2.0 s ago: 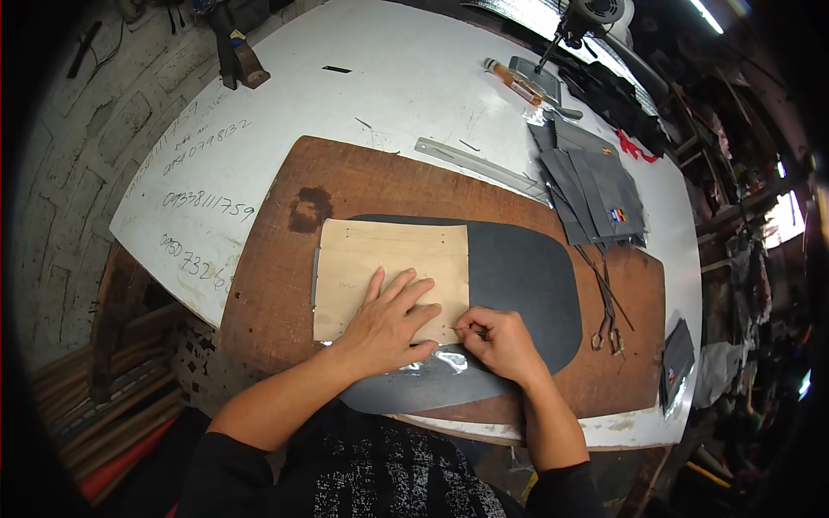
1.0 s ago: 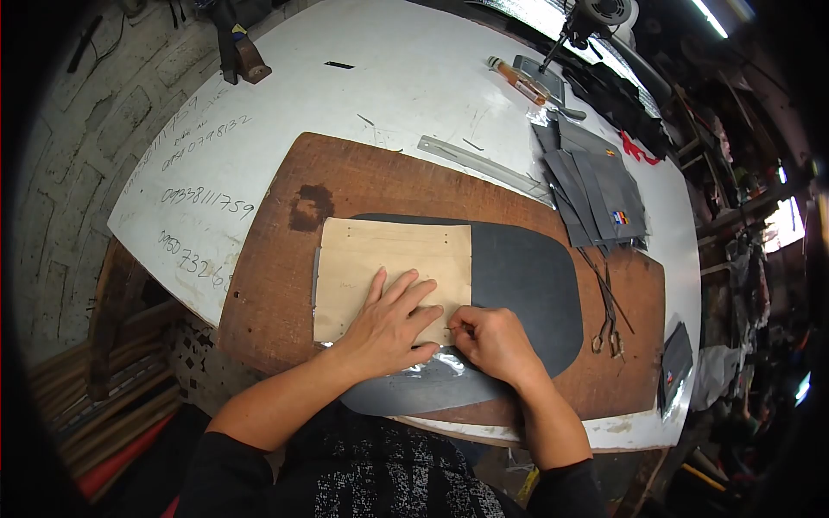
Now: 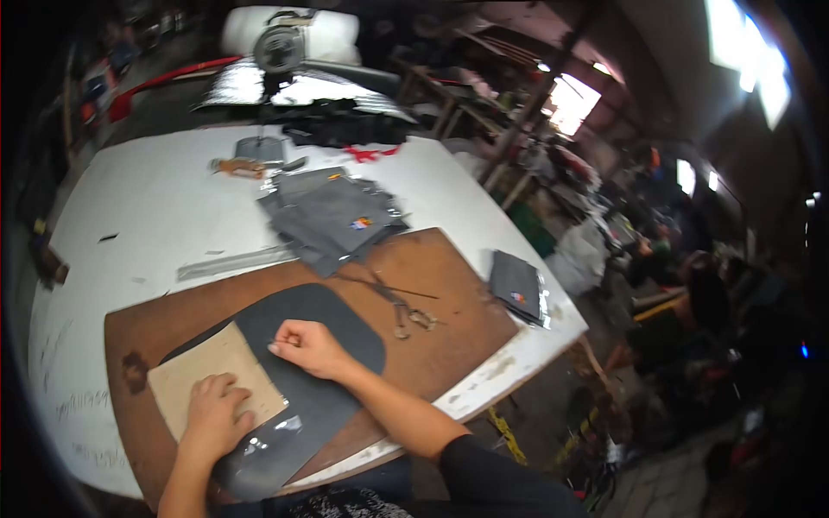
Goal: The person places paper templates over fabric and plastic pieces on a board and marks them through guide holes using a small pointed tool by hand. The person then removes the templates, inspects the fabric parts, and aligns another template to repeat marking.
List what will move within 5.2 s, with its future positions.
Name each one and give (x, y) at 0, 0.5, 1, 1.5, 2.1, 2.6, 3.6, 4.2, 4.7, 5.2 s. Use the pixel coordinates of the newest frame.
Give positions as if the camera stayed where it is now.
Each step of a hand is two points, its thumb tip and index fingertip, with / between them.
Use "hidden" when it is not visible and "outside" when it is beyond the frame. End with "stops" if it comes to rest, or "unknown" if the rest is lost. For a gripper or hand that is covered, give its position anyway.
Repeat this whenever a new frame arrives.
tan paper template: (215, 382) (222, 400) (214, 372) (228, 368) (236, 378) (245, 356) (237, 372) (232, 375) stops
gray fabric piece with flag patch and clear plastic: (223, 396) (221, 391) (220, 387) (236, 382) (244, 388) (236, 394) (232, 390) hidden hidden hidden
small thin pointed marking tool: (277, 342) (281, 341) (285, 340) (288, 339) (298, 329) (301, 321) hidden hidden hidden (285, 348)
left hand: (250, 421)/(246, 397) (235, 377)/(252, 358) (163, 335)/(160, 337) (194, 412)/(174, 384) (207, 422)/(178, 392) (215, 428)/(197, 407) (216, 441)/(198, 407) (217, 446)/(197, 410) stops
right hand: (272, 347)/(283, 350) (289, 314)/(296, 326) (295, 314)/(300, 318) (284, 343)/(294, 343) (293, 347)/(302, 345) (294, 336)/(304, 333) (283, 355)/(292, 353) (284, 358)/(292, 354) (283, 358)/(291, 354) (280, 365)/(290, 355)

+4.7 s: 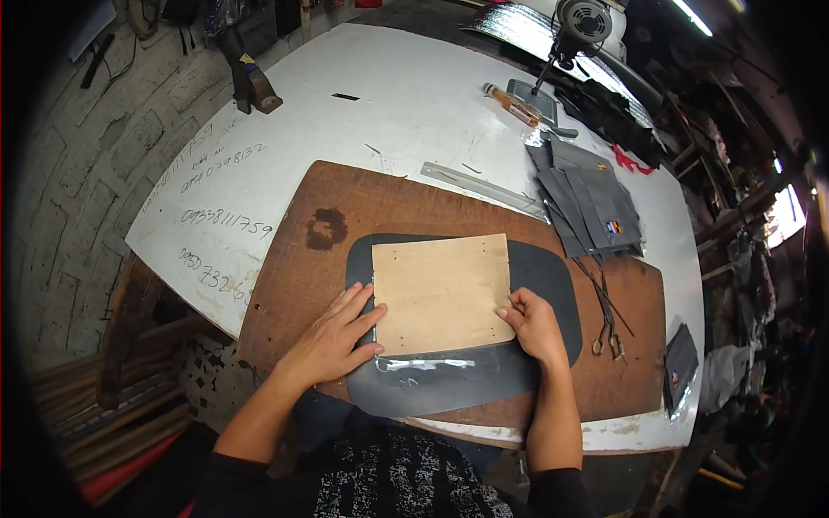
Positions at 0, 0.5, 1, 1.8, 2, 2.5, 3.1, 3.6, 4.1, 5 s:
small thin pointed marking tool: hidden (509, 301) (509, 301) (508, 302) (509, 302) (510, 303) (460, 325) (410, 345) (405, 344) (417, 330)
right hand: (501, 308)/(510, 309) (495, 313)/(508, 309) (494, 317)/(508, 311) (494, 318)/(510, 314) (494, 320)/(510, 314) (493, 320)/(510, 315) (500, 308)/(497, 293) (420, 346)/(416, 342) (418, 348)/(415, 345) (423, 334)/(421, 330)

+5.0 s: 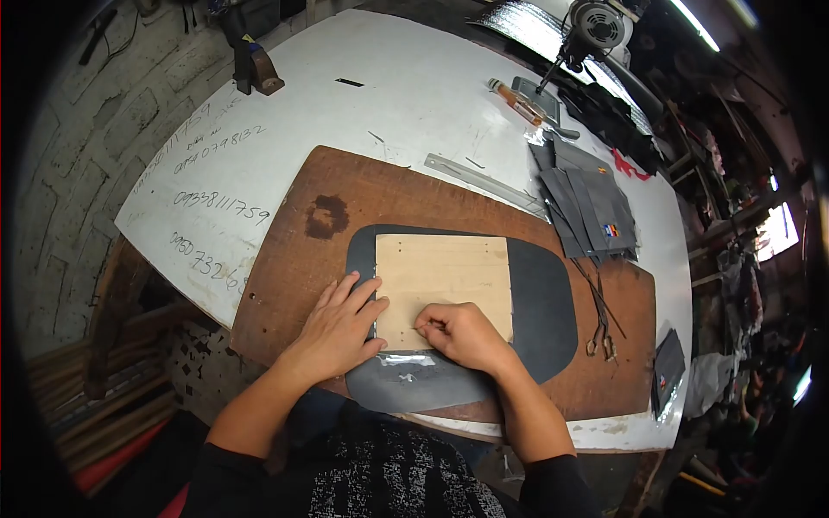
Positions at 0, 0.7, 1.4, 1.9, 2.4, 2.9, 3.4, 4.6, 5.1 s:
small thin pointed marking tool: (420, 325) (407, 332) (456, 322) (487, 315) (500, 316) (497, 326) (496, 327) (497, 333) (497, 334)
left hand: (381, 345)/(382, 302) (381, 344)/(382, 302) (381, 345)/(382, 302) (401, 341)/(411, 302) (473, 350)/(477, 340) (470, 351)/(480, 341) unknown
right hand: (426, 329)/(423, 325) (418, 333)/(411, 327) (420, 330)/(417, 326) (492, 318)/(490, 315) (509, 320)/(503, 317) (506, 330)/(500, 323) (506, 330)/(500, 323) (502, 335)/(499, 331) (505, 335)/(500, 331)

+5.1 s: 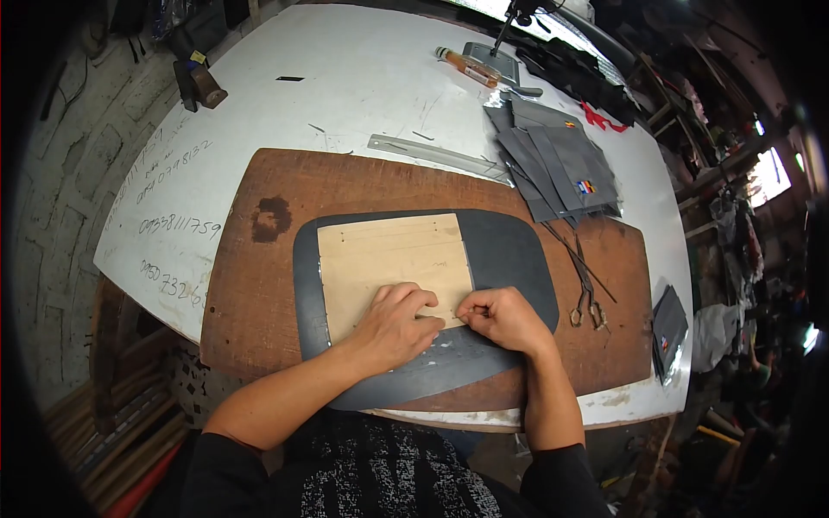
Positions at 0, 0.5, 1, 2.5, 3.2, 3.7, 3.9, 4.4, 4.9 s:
tan paper template: (395, 273) (395, 273) (387, 261) (400, 251) (379, 237) stops
gray fabric piece with flag patch and clear plastic: hidden hidden (427, 311) (554, 247) (482, 294) (466, 298) stops
small thin pointed marking tool: (460, 316) (484, 291) (506, 267) hidden hidden hidden hidden hidden hidden
left hand: (431, 337)/(439, 327) (433, 336)/(434, 319) (416, 295)/(416, 296) (410, 314)/(413, 303) (395, 281)/(407, 252) (392, 280)/(401, 246) (390, 279)/(397, 243) (388, 275)/(390, 234) (384, 271)/(384, 232)
right hand: (469, 317)/(463, 313) (446, 324)/(449, 323) (501, 273)/(494, 280) (598, 277)/(597, 269) (550, 284)/(548, 277) (538, 287)/(533, 279) stops

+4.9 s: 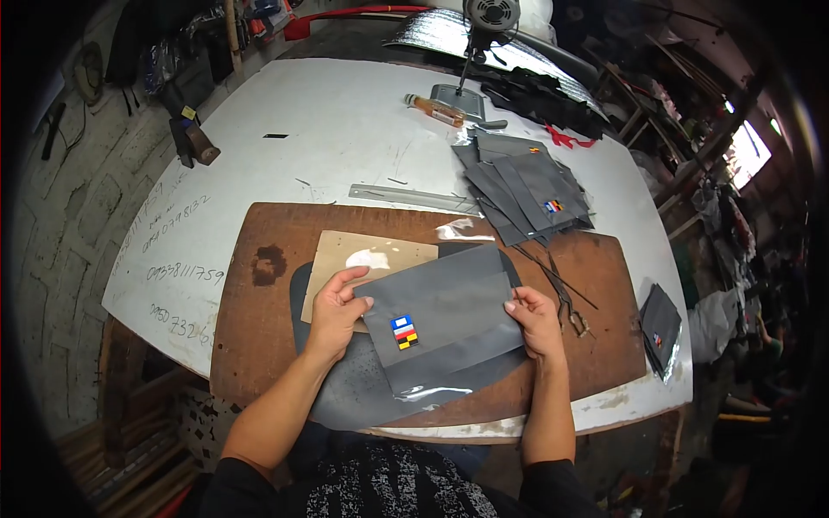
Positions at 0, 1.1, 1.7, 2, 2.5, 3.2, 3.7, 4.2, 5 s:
gray fabric piece with flag patch and clear plastic: (439, 319) (665, 315) stops
left hand: (368, 302)/(366, 269) (379, 316)/(391, 300) (372, 302)/(377, 290) unknown
right hand: (506, 304)/(503, 294) (649, 372)/(648, 370) unknown

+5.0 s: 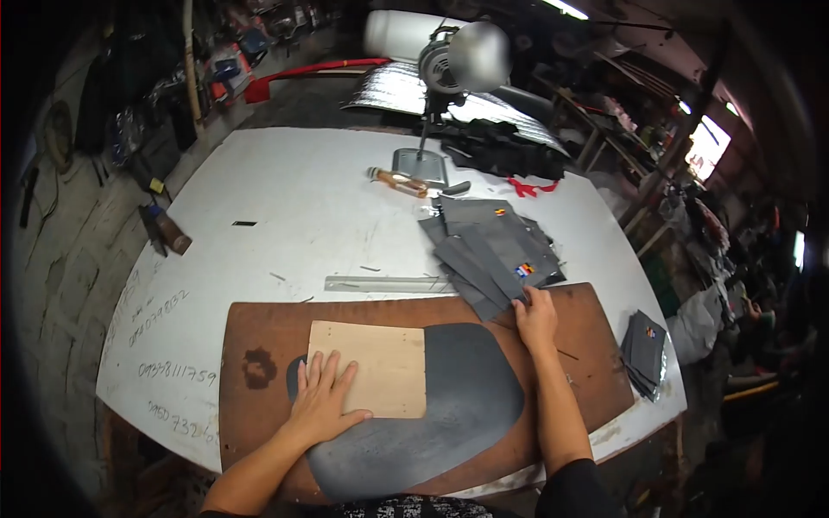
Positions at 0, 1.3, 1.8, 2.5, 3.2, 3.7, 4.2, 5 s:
tan paper template: (368, 368) (368, 368) (368, 368) (368, 368) (368, 368) (535, 445) stops

